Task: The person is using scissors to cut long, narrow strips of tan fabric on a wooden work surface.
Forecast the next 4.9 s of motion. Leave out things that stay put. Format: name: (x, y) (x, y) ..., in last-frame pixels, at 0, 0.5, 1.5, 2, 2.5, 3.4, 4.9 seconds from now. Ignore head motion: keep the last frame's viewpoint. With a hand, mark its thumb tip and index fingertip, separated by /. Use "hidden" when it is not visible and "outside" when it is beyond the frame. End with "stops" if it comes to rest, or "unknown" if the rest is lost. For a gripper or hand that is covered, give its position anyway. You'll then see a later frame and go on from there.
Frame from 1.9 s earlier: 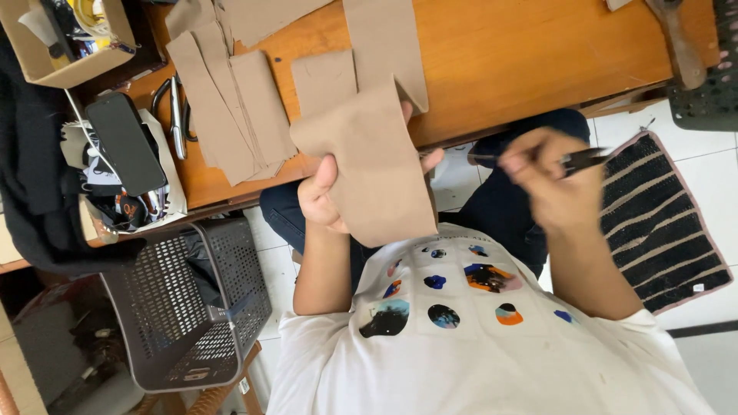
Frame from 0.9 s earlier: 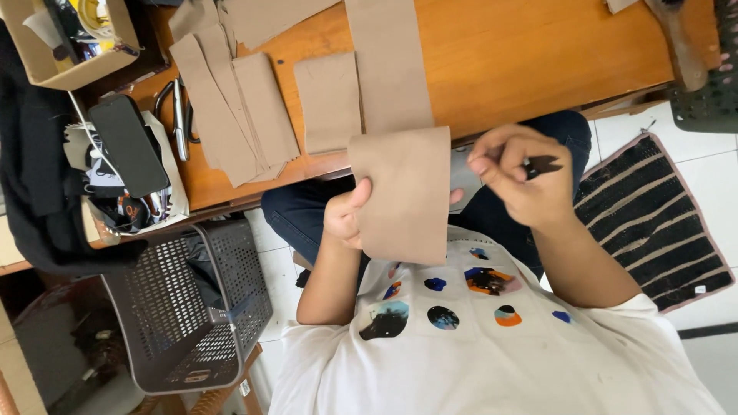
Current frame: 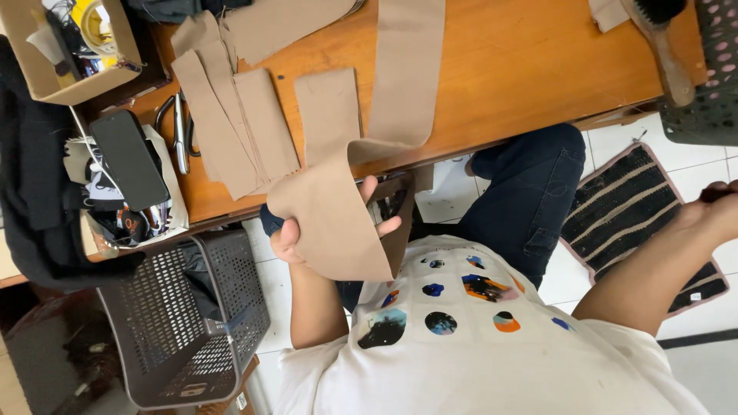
long tan fabric strip: (331, 207) (333, 207) (395, 58) (396, 41) (380, 32) (370, 40) (401, 136)
small black thread snips: (717, 193) (733, 196) (494, 33) outside hidden hidden (495, 182)
left hand: (286, 227)/(318, 172) (289, 225)/(326, 171) (403, 69)/(421, 55) (391, 59)/(416, 18) (361, 43)/outside outside (408, 211)/(430, 203)
right hand: (734, 188)/outside outside (494, 35)/(490, 34) (729, 91)/outside unknown

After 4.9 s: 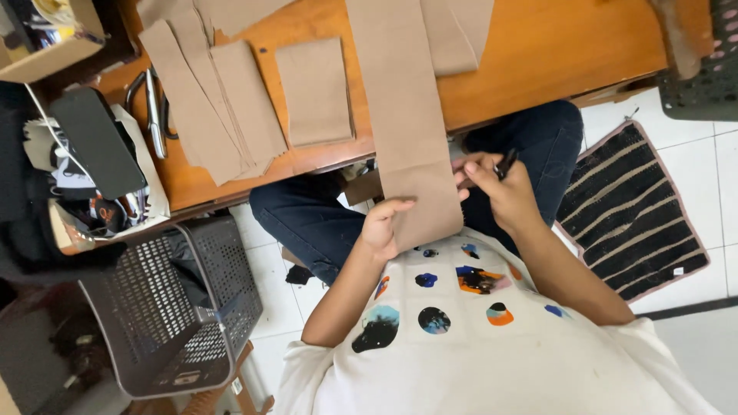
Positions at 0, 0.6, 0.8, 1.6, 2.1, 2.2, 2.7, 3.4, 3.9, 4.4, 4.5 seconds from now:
long tan fabric strip: (404, 115) (402, 120) (402, 122) (406, 128) (411, 146) stops
small black thread snips: (505, 164) (494, 127) (501, 124) (496, 128) (461, 186) (459, 184) (458, 178) stops
left hand: (412, 196)/(434, 187) (423, 179)/(446, 165) (422, 181)/(445, 165) (426, 191)/(446, 173) (426, 201)/(425, 202) (431, 199)/(429, 200) (443, 202)/(436, 194) stops
right hand: (466, 163)/(490, 185) (448, 136)/(482, 149) (454, 129)/(488, 146) (455, 126)/(479, 146) (467, 173)/(449, 182) (464, 175)/(447, 182) (458, 158)/(442, 168) (460, 152)/(440, 162) stops

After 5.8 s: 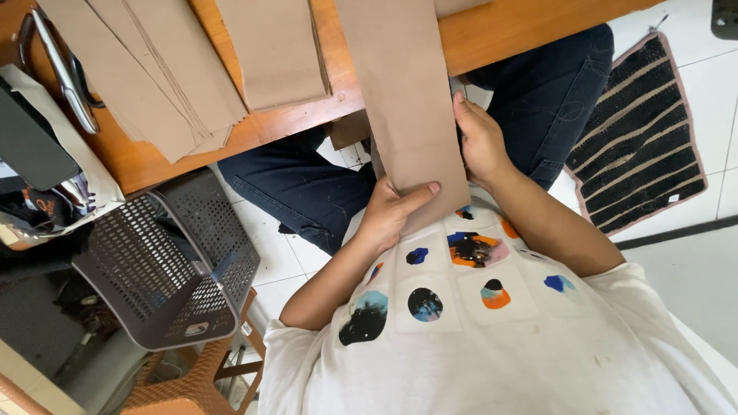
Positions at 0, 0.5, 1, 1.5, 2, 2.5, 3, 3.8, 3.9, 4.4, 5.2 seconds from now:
small black thread snips: (455, 115) (457, 119) (456, 108) (456, 105) (455, 107) (456, 97) (456, 108) (454, 99) (456, 101) (455, 99) (453, 95)
right hand: (457, 87)/(436, 110) (460, 85)/(440, 111) (459, 85)/(447, 114) (463, 86)/(448, 112) (463, 85)/(446, 111) (461, 80)/(433, 104) (462, 84)/(437, 112) (461, 84)/(425, 91) (461, 85)/(428, 91) (462, 82)/(428, 95) (463, 88)/(439, 118)

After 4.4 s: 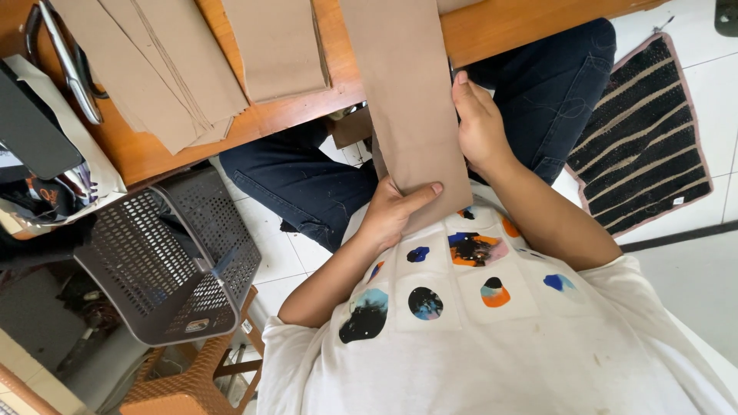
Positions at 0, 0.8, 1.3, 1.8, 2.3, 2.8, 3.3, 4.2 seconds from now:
long tan fabric strip: (409, 106) (409, 106) (409, 106) (410, 106) (410, 116) (415, 134) (413, 172) (411, 202)
small black thread snips: (454, 90) (452, 87) (453, 86) (463, 106) (484, 156) (503, 159) (496, 244) (508, 277)
left hand: (440, 187)/(439, 166) (448, 186)/(439, 169) (449, 184)/(439, 170) (448, 186)/(438, 171) (450, 192)/(438, 176) (420, 228)/(422, 177) (397, 218)/(405, 194) (443, 260)/(435, 224)
right hand: (461, 73)/(428, 86) (463, 79)/(439, 109) (463, 73)/(432, 106) (475, 78)/(452, 111) (461, 166)/(464, 167) (483, 162)/(473, 168) (462, 248)/(471, 244) (514, 271)/(485, 264)

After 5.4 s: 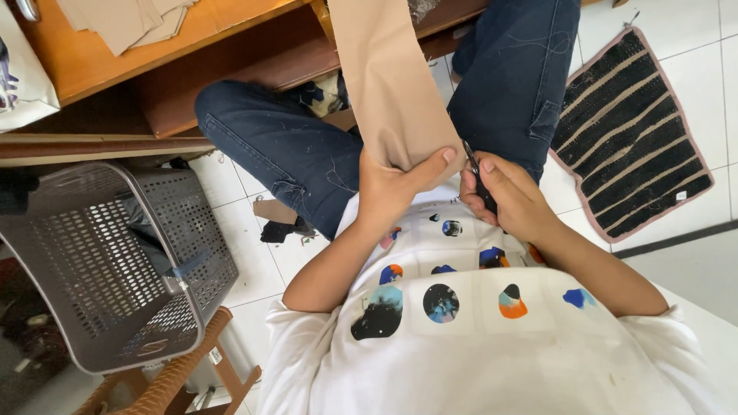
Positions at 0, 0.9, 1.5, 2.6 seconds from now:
left hand: (446, 153)/(418, 112) (453, 151)/(424, 117) (459, 153)/(425, 119) (457, 161)/(426, 127)

